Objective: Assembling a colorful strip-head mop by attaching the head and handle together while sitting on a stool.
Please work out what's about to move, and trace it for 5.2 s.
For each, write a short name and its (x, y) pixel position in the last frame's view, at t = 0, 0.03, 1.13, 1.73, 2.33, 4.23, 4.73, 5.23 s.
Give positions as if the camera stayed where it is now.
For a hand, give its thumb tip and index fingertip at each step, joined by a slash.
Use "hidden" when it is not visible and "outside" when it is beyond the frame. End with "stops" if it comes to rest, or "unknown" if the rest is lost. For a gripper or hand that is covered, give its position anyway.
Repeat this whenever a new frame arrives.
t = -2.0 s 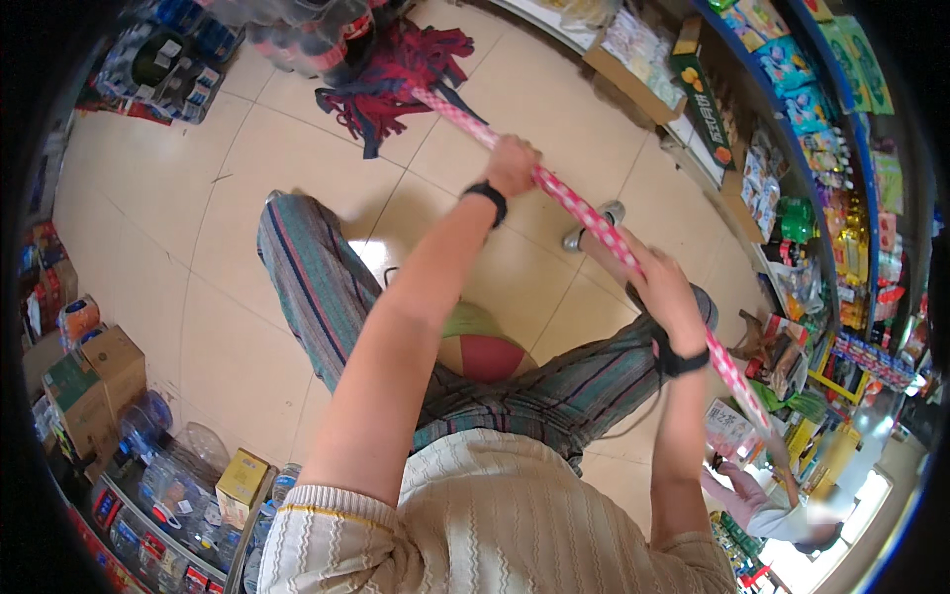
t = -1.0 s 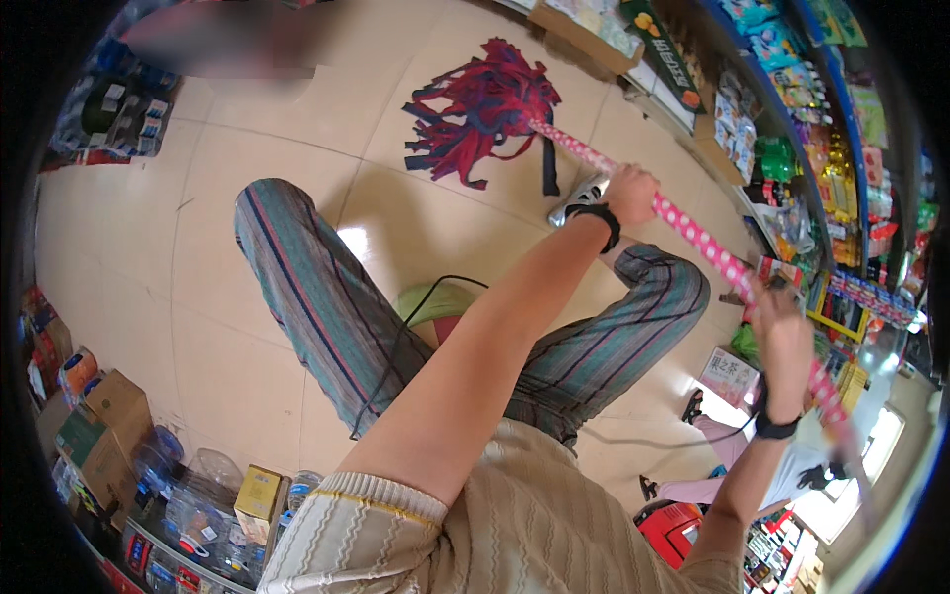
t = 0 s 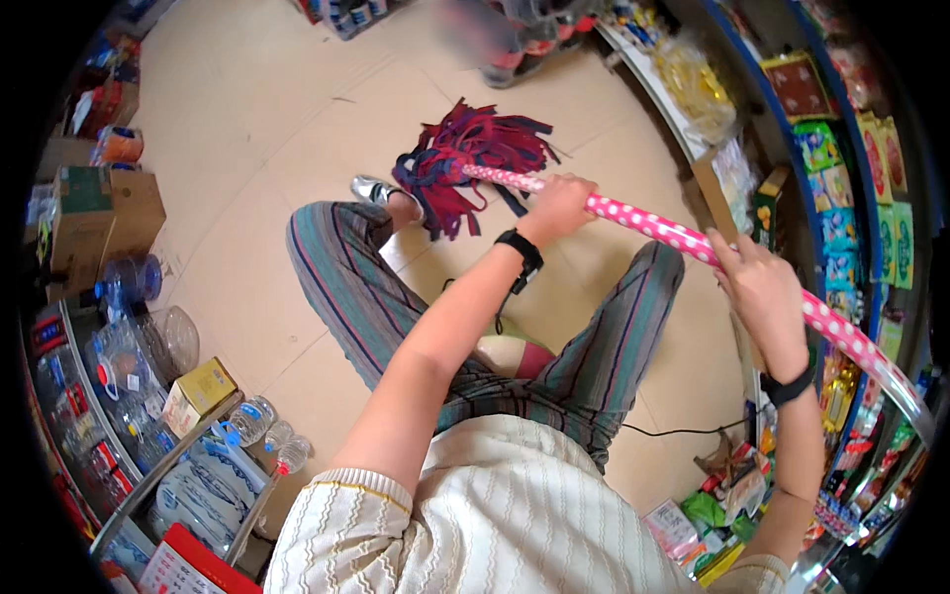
red and navy strip mop with pink polka-dot handle: (472, 171) (460, 167) (434, 175) (308, 128) (269, 103) (267, 325) (259, 448) (238, 380)
left hand: (603, 217)/(596, 205) (586, 203)/(579, 191) (506, 217)/(491, 203) (504, 196)/(481, 174) (448, 195)/(431, 189) (348, 198)/(331, 203) (338, 346)/(328, 354) (391, 241)/(371, 240)
right hand: (734, 277)/(730, 243) (722, 260)/(714, 229) (739, 314)/(741, 275) (645, 204)/(616, 159) (542, 154)/(513, 119) unknown

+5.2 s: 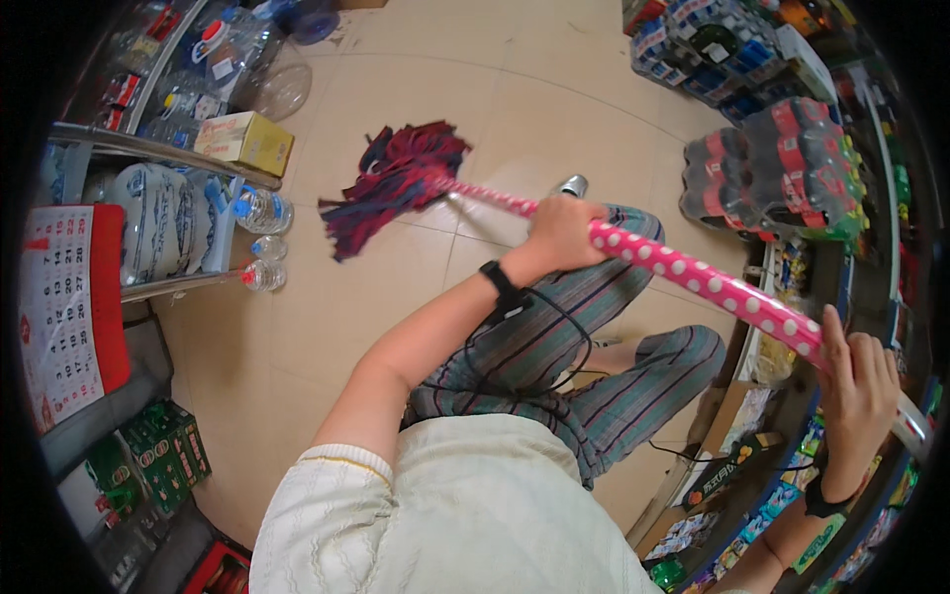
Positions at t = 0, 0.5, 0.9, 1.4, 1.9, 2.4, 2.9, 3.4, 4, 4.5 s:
red and navy strip mop with pink polka-dot handle: (450, 186) (510, 144) (433, 179) (445, 201) (438, 216) (423, 219) (401, 201) (465, 191) (459, 191) (457, 180)
left hand: (611, 246)/(597, 230) (683, 197)/(668, 178) (636, 242)/(618, 220) (636, 215)/(619, 186) (630, 270)/(609, 241) (562, 315)/(564, 291) (460, 275)/(452, 265) (417, 290)/(401, 270) (408, 299)/(390, 274) (408, 291)/(389, 271)
right hand: (835, 354)/(835, 300) (896, 287)/(893, 235) (874, 306)/(875, 262) (864, 257)/(865, 210) (816, 361)/(825, 333) (775, 429)/(774, 360) (370, 189)/(351, 187) (399, 244)/(383, 219) (374, 229)/(370, 196) (369, 224)/(365, 195)

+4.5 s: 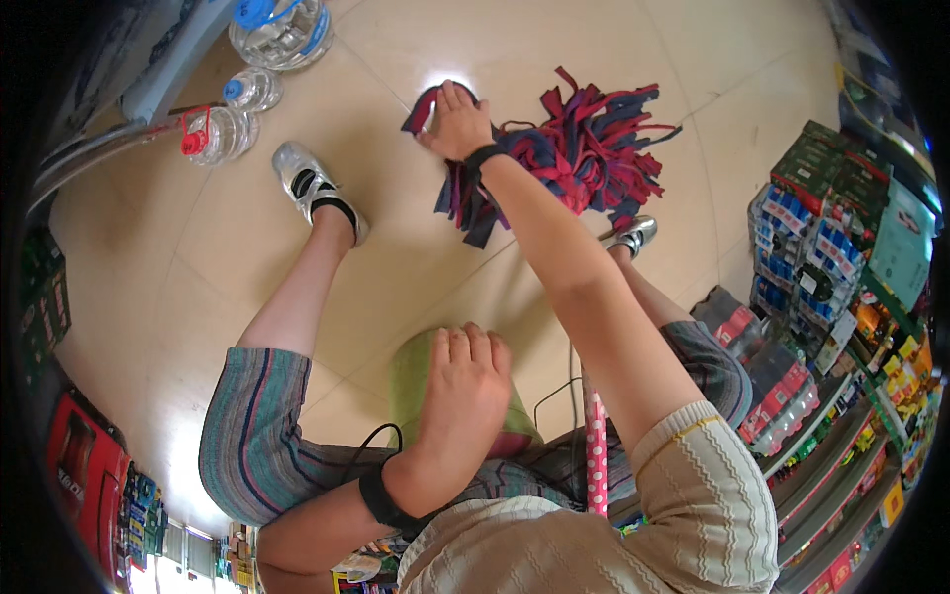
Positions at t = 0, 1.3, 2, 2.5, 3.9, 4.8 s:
left hand: (496, 381)/(485, 337) (496, 383)/(489, 340) (495, 392)/(495, 352) (492, 383)/(494, 345) (499, 397)/(505, 352) (497, 398)/(503, 357)
right hand: (422, 139)/(445, 95) (424, 169)/(449, 119) (432, 182)/(453, 135) (430, 180)/(452, 138) (402, 161)/(410, 113) (433, 197)/(450, 147)

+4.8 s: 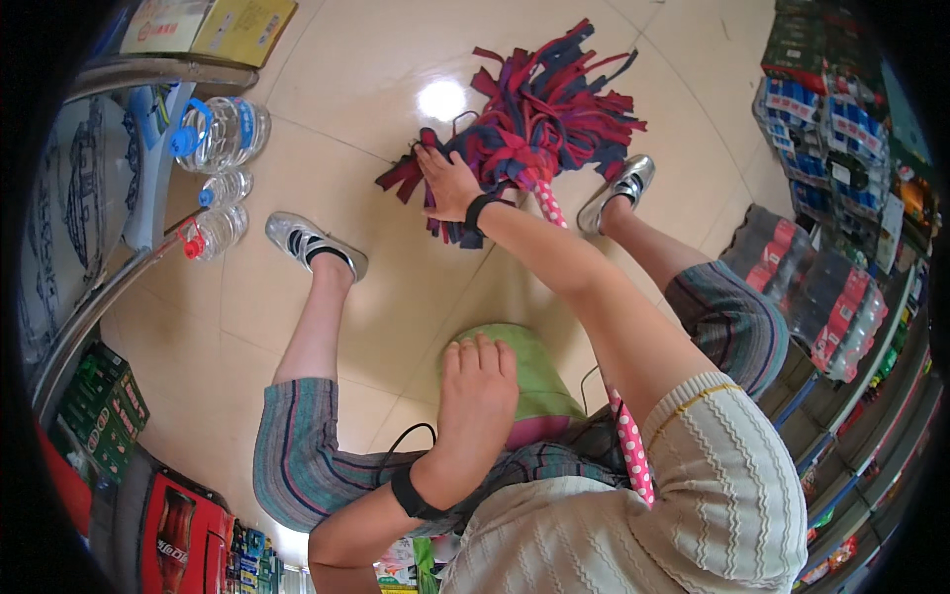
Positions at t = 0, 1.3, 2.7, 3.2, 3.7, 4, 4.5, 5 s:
left hand: (504, 385)/(494, 344) (504, 364)/(494, 329) (487, 374)/(478, 346) (489, 371)/(474, 339) (451, 183)/(422, 168) (471, 155)/(422, 142) (455, 138)/(409, 129) (456, 163)/(415, 148)
right hand: (422, 207)/(420, 157) (419, 203)/(423, 160) (362, 212)/(362, 213) (463, 114)/(484, 109) (502, 150)/(535, 118) (500, 152)/(527, 124) (497, 153)/(522, 130) (506, 144)/(521, 131)

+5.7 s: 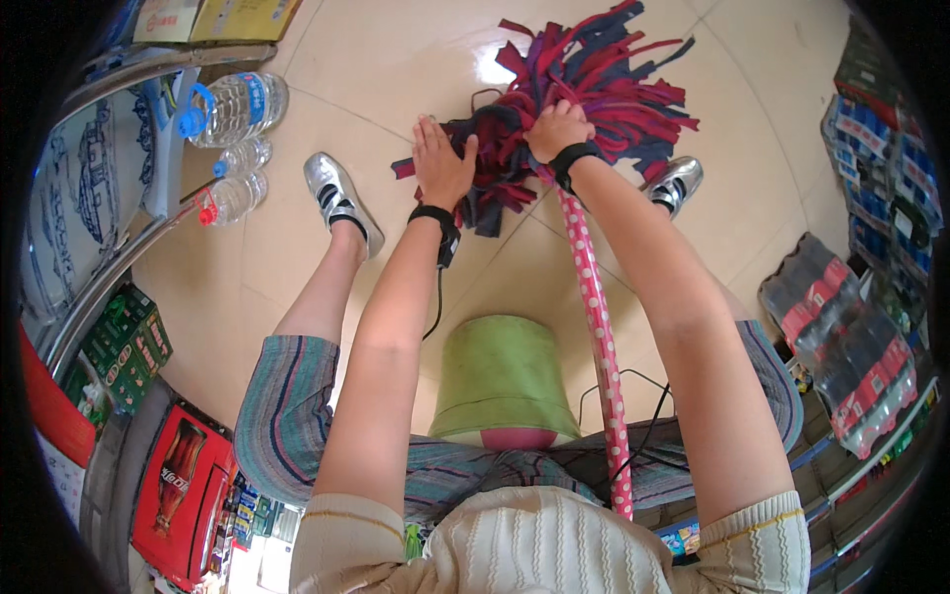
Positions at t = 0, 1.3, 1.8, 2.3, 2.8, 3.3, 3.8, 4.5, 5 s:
left hand: (474, 136)/(431, 117) (480, 139)/(437, 120) (465, 138)/(427, 115) (472, 154)/(435, 128) (483, 164)/(443, 138) (472, 137)/(436, 110) (451, 132)/(417, 111) (477, 143)/(441, 119) (473, 150)/(435, 121)

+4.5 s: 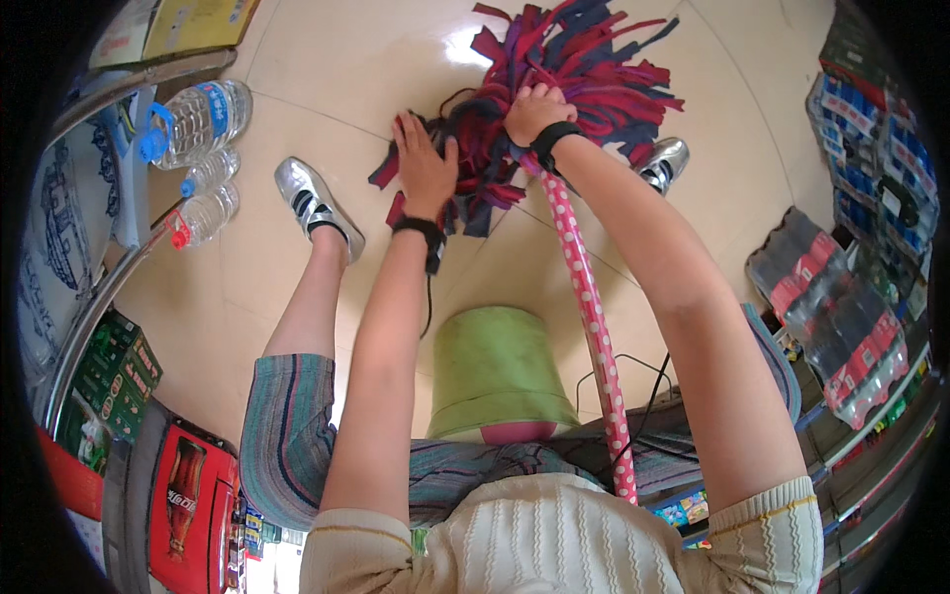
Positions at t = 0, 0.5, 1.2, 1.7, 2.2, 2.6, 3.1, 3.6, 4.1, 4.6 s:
left hand: (457, 136)/(418, 114) (453, 144)/(412, 116) (468, 158)/(422, 130) (458, 139)/(410, 112) (451, 126)/(402, 101) (456, 138)/(407, 112) (454, 145)/(410, 119) (452, 142)/(412, 116) (452, 137)/(407, 111) (449, 111)/(404, 103)

